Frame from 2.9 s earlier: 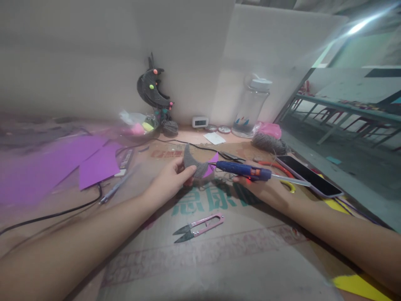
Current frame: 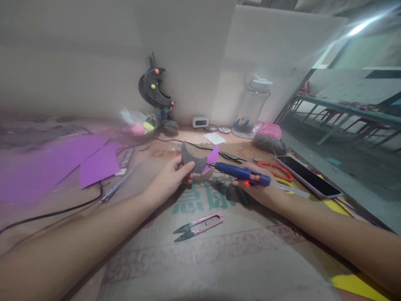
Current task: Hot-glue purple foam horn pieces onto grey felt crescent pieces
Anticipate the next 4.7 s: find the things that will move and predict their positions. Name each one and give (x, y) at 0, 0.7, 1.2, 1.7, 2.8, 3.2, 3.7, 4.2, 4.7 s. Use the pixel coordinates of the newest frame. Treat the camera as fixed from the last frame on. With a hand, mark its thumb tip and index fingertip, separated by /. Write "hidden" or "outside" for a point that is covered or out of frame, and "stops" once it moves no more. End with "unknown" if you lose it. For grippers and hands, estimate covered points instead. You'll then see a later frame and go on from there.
grey and purple crescent piece: (199, 165) (200, 167) (202, 168) (200, 167) (202, 170) (202, 173) (203, 175) (205, 173) (205, 176)
blue hot glue gun: (242, 173) (244, 171) (260, 133) (228, 130) stops
left hand: (198, 164)/(195, 167) (199, 166)/(195, 170) (200, 166)/(195, 171) (199, 163)/(195, 169) (202, 173)/(203, 167) (206, 185)/(204, 172) (207, 183)/(202, 174) (204, 176)/(198, 173) (199, 170)/(202, 172)
right hand: (233, 180)/(236, 177) (234, 178)/(237, 174) (251, 138)/(245, 145) (226, 133)/(227, 135) (211, 189)/(210, 193) (210, 191)/(208, 194) (222, 174)/(218, 177) (220, 175)/(218, 178) (220, 177)/(220, 178)

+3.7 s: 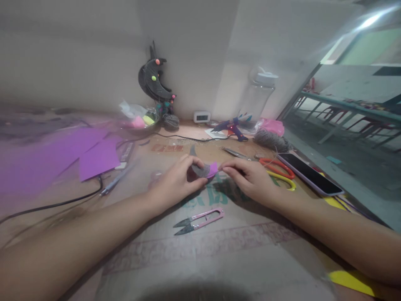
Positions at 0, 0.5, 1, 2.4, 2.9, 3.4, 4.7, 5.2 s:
grey and purple crescent piece: (204, 171) (206, 168) (205, 172) (207, 172) (206, 174) (206, 167) (207, 162) (205, 163)
left hand: (207, 178)/(203, 169) (205, 172)/(199, 169) (200, 165)/(202, 168) (209, 181)/(207, 170) (204, 183)/(206, 172) (201, 169)/(201, 168) (202, 168)/(208, 160) (203, 170)/(202, 150)
right hand: (223, 170)/(219, 173) (221, 171)/(219, 173) (221, 173)/(221, 174) (222, 172)/(224, 174) (222, 172)/(223, 172) (224, 163)/(219, 154) (215, 170)/(216, 176) (214, 172)/(215, 178)

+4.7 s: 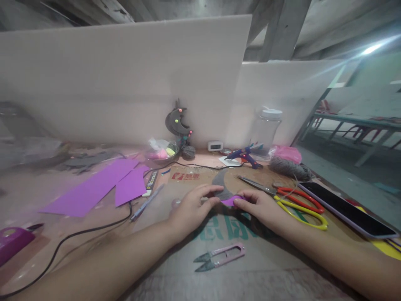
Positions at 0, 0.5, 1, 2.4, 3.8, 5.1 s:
left hand: (219, 198)/(224, 191) (220, 201)/(218, 180) (218, 193)/(216, 182) (219, 194)/(212, 204) (219, 194)/(215, 203) (222, 197)/(219, 207)
right hand: (231, 201)/(232, 207) (231, 203)/(232, 209) (229, 206)/(232, 214) (232, 202)/(232, 208) (239, 190)/(238, 201) (228, 205)/(230, 212)

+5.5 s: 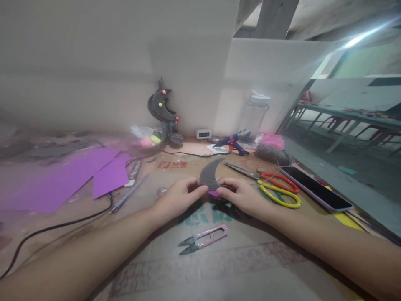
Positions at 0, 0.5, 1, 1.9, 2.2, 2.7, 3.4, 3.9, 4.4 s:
left hand: (208, 186)/(207, 194) (207, 184)/(202, 190) (205, 180)/(201, 191) (200, 175)/(199, 184) (203, 178)/(200, 183) (198, 172)/(202, 183) (196, 171)/(194, 178) (201, 174)/(200, 183) (205, 182)/(204, 192)

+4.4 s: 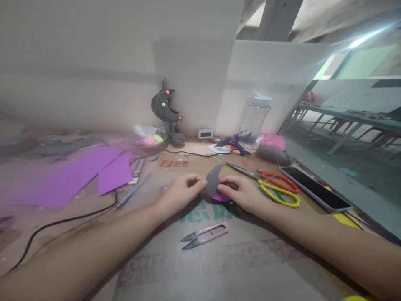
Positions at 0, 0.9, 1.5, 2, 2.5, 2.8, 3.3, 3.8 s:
pink thread snips: (206, 235) (200, 230) (247, 177) (243, 178) (230, 185) (222, 187) stops
left hand: (208, 181)/(206, 190) (204, 171)/(200, 176) (205, 180)/(196, 176) (208, 181)/(207, 191) (207, 181)/(201, 191) stops
right hand: (218, 185)/(216, 186) (213, 236)/(196, 225) (227, 175)/(228, 182) (223, 178)/(228, 187) (231, 188)/(226, 180) (223, 194)/(220, 185) (223, 193)/(222, 186) (224, 194)/(221, 188)

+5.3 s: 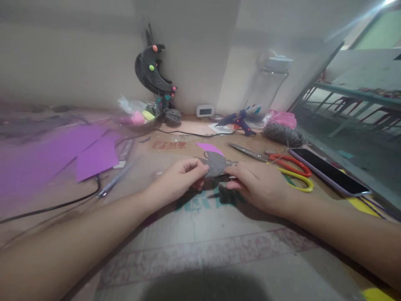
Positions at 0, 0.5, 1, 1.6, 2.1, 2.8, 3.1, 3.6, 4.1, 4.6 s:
grey and purple crescent piece: (216, 163) (224, 173) (223, 168) (221, 170) (218, 167) stops
pink thread snips: (226, 176) (246, 158) (249, 153) (243, 155) (225, 178) stops
left hand: (211, 166)/(203, 181) (216, 178)/(211, 180) (213, 173)/(209, 180) (210, 170)/(205, 183) stops
right hand: (227, 186)/(225, 176) (229, 160)/(231, 166) (233, 156)/(239, 168) (231, 156)/(230, 159) (229, 181)/(225, 172) stops

